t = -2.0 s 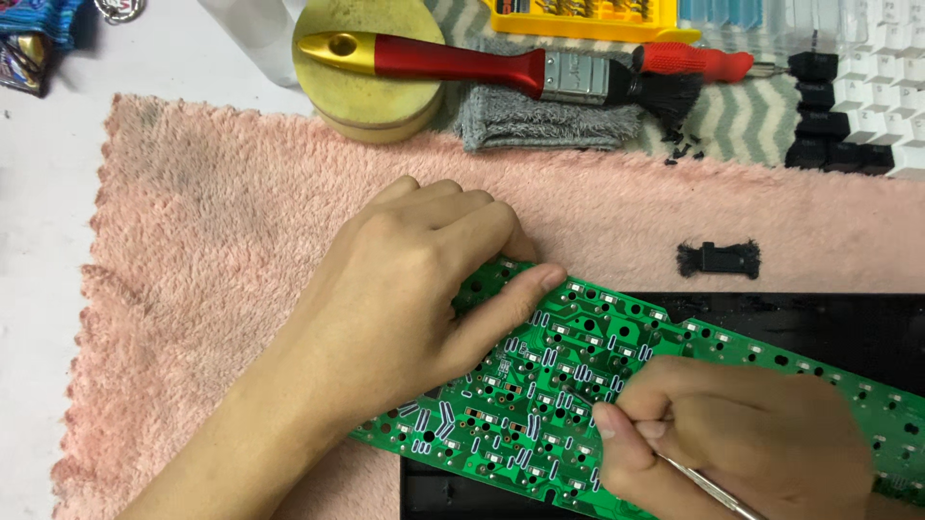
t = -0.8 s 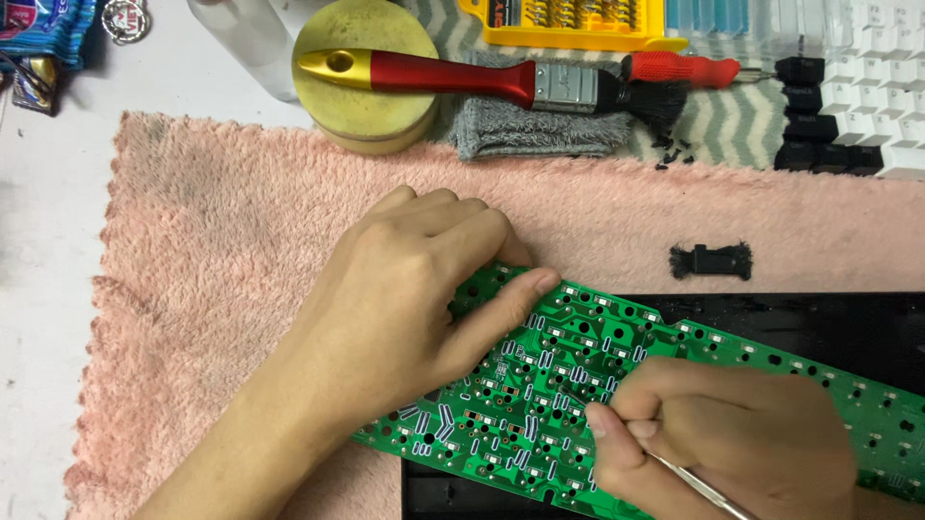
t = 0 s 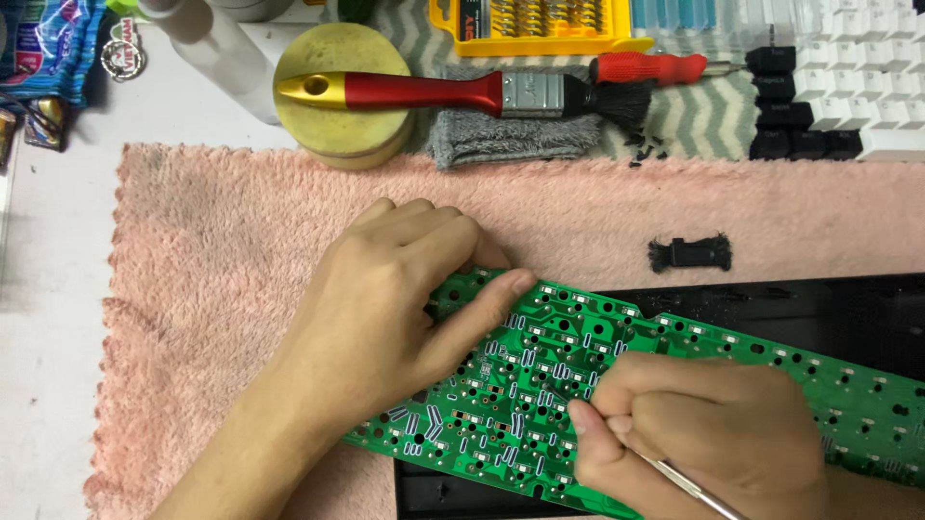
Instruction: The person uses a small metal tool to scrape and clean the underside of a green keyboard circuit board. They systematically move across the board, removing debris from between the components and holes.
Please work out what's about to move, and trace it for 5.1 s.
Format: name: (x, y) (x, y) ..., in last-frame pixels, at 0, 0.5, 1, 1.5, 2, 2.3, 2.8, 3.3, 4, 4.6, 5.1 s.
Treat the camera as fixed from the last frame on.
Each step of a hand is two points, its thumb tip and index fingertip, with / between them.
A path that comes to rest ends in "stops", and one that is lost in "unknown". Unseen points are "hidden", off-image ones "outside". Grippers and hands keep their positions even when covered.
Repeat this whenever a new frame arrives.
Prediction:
green keyboard circuit board: (619, 420) (630, 421) (612, 419) (599, 430) stops
small silver precision screwdriver: (659, 465) (668, 469) (691, 402) (624, 469) (634, 467) (634, 469) (623, 473) stops
right hand: (584, 400)/(654, 442) (589, 410)/(654, 443) (599, 394)/(668, 418) (589, 413)/(650, 489) (591, 401)/(651, 473) (591, 407)/(651, 473) (582, 406)/(650, 487) stops

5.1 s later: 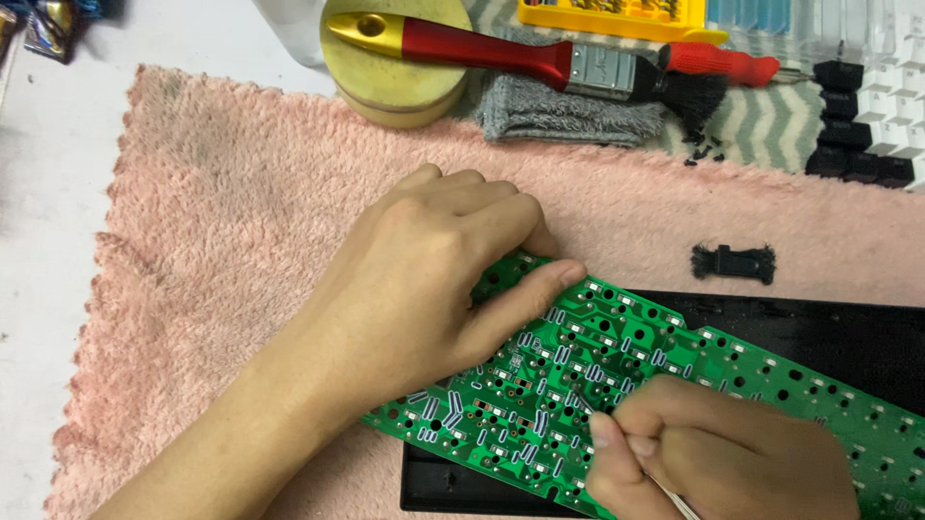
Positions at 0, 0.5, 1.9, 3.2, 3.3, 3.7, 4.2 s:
green keyboard circuit board: (643, 433) (664, 428) (673, 447) (664, 411) (665, 410) (664, 409) (678, 411)
small silver precision screwdriver: (652, 477) (700, 463) (782, 414) (718, 419) (720, 423) (725, 426) (718, 429)
left hand: (578, 273)/(527, 272) (585, 269)/(533, 268) (554, 318)/(539, 269) outside/(561, 340) outside/(554, 353) (563, 509)/(535, 369) (576, 507)/(547, 371)
right hand: (610, 409)/(680, 492) (619, 396)/(706, 471) (692, 409)/(701, 400) (640, 404)/(669, 413) (640, 407)/(671, 417) (640, 401)/(675, 415) (646, 411)/(678, 422)

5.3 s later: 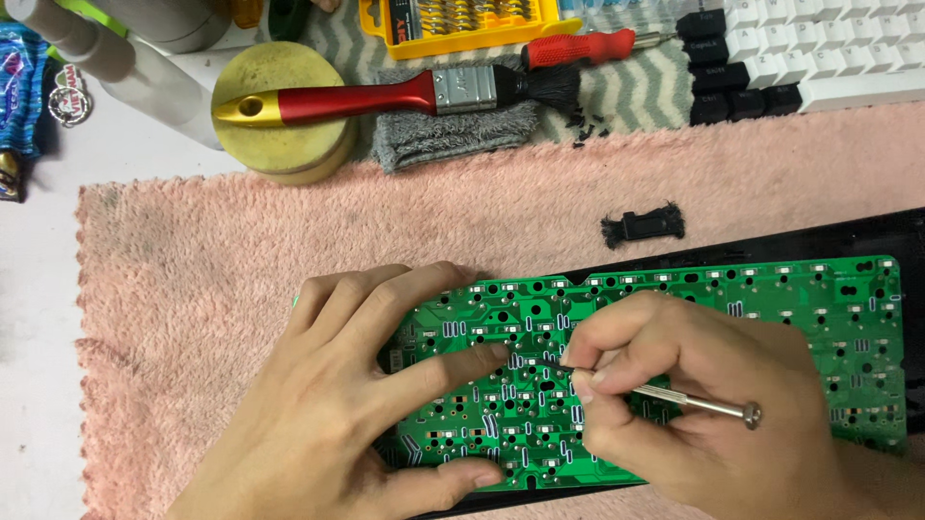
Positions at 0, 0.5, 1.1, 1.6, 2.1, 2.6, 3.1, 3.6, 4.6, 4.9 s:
green keyboard circuit board: (590, 378) (586, 379) (565, 382) (563, 381) (556, 377) (546, 382) stops
small silver precision screwdriver: (653, 391) (650, 371) (693, 371) (608, 417) (599, 430) (597, 431) (593, 430) (602, 423) stops
left hand: (505, 478)/(505, 358) (503, 478)/(507, 361) (482, 477)/(497, 363) (474, 473)/(498, 362) (470, 468)/(496, 362) (457, 477)/(492, 367) (453, 483)/(490, 369) (453, 476)/(487, 369) (462, 473)/(483, 363) (462, 473)/(483, 363)
right hand: (582, 382)/(613, 389) (582, 362)/(592, 348) (607, 361)/(651, 353) (550, 366)/(608, 423) (546, 373)/(603, 436) (541, 371)/(601, 439) (542, 361)/(602, 435) (547, 376)/(599, 425) stops

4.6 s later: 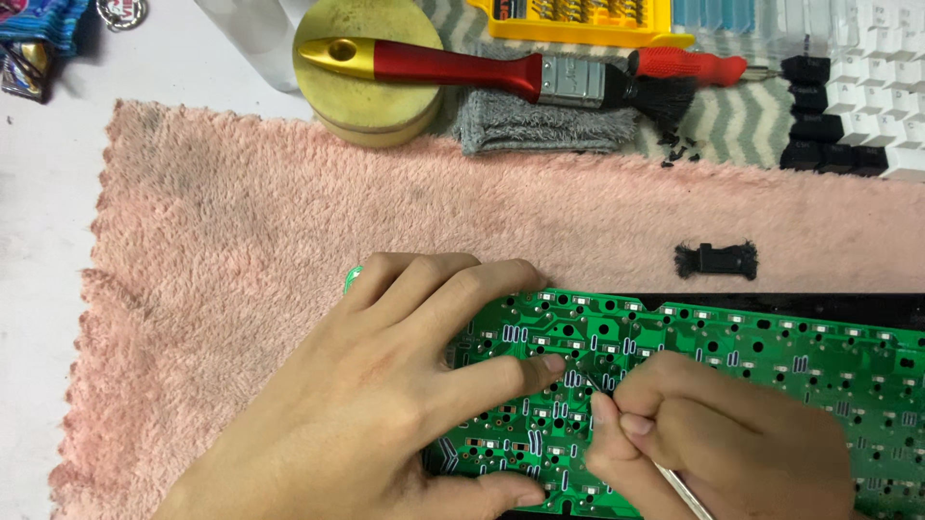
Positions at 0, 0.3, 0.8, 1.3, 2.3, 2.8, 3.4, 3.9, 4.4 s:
green keyboard circuit board: (640, 410) (640, 411) (640, 413) (640, 416) (635, 418) (636, 420) (628, 422) (644, 416) (662, 443)
small silver precision screwdriver: (659, 465) (659, 463) (659, 466) (660, 466) (647, 462) (642, 460) (642, 450) (751, 399) (844, 395)
left hand: (548, 498)/(555, 377) (548, 498)/(555, 377) (551, 500)/(551, 379) (546, 501)/(551, 379) (544, 502)/(550, 382) (543, 508)/(552, 378) (540, 508)/(545, 381) outside/(566, 377) outside/(577, 382)
right hand: (602, 390)/(661, 471) (601, 397)/(654, 467) (604, 388)/(661, 474) (604, 394)/(669, 482) (606, 382)/(666, 465) (601, 386)/(655, 458) (611, 384)/(637, 448) (651, 336)/(711, 380) (749, 373)/(773, 369)

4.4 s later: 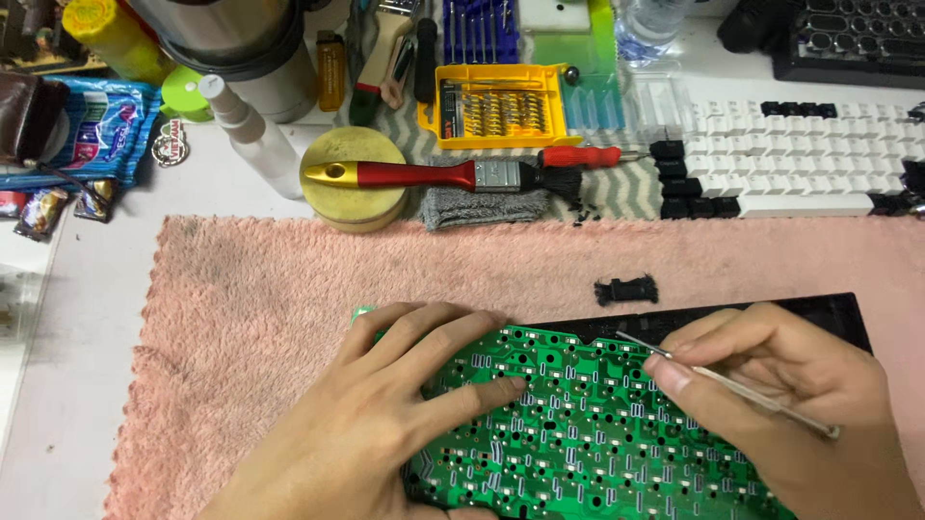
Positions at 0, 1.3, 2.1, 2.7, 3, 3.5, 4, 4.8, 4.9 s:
green keyboard circuit board: (585, 428) (568, 434) (561, 490) (544, 494) (542, 491) (551, 491) (551, 495) (589, 464) (586, 460)
small silver precision screwdriver: (727, 383) (711, 257) (671, 242) (595, 422) (589, 411) (624, 421) (614, 419) (658, 340) (663, 345)
small black double-ended brush: (626, 290) (626, 290) (622, 283) (570, 434) (566, 427) (596, 392) (610, 344) (627, 285) (627, 285)
left hand: outside/(522, 392) outside/(525, 372) outside/(539, 395) outside/(481, 393) outside/(482, 401) outside/(490, 401) outside/(494, 404) outside/(546, 358) outside/(540, 346)
right hand: (662, 377)/(677, 370) (668, 273)/(650, 258) (626, 296)/(676, 300) (564, 454)/(617, 451) (571, 436)/(568, 434) (571, 406)/(634, 407) (576, 390)/(586, 400) (662, 362)/(634, 327) (678, 368)/(643, 364)

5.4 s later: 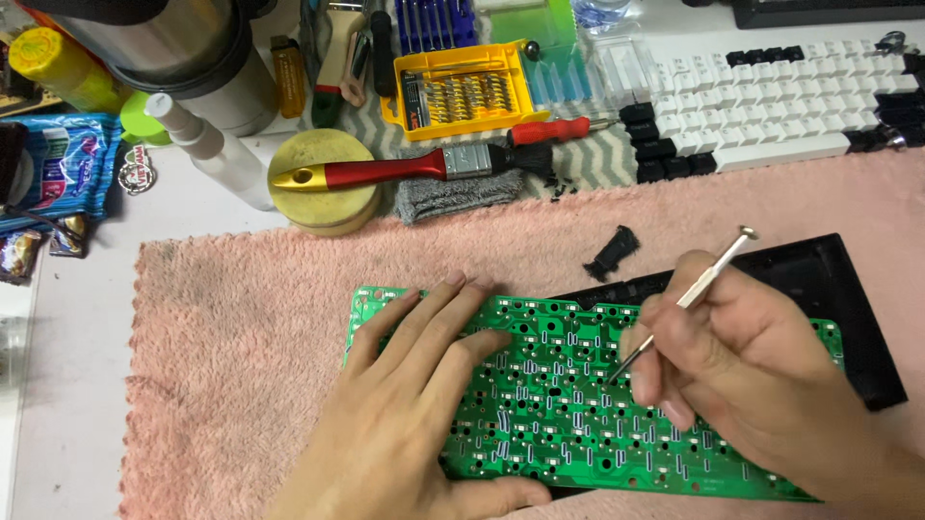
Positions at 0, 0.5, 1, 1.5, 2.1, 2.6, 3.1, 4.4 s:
green keyboard circuit board: (581, 387) (572, 382) (559, 371) (562, 376) (561, 377) (563, 376) (545, 381) (535, 384)
small silver precision screwdriver: (682, 303) (637, 396) (608, 408) (597, 426) (598, 427) (602, 428) (595, 387) (579, 409)
left hand: (548, 502)/(504, 337) (542, 467)/(498, 306) (531, 433)/(498, 301) (532, 440)/(498, 302) (534, 441)/(496, 301) (532, 441)/(495, 301) (493, 409)/(452, 281) (489, 406)/(449, 284)
right hand: (661, 317)/(669, 339) (561, 397)/(617, 396) (552, 390)/(632, 394) (554, 392)/(607, 416) (553, 392)/(616, 418) (557, 393)/(619, 419) (542, 395)/(554, 387) (511, 403)/(574, 400)

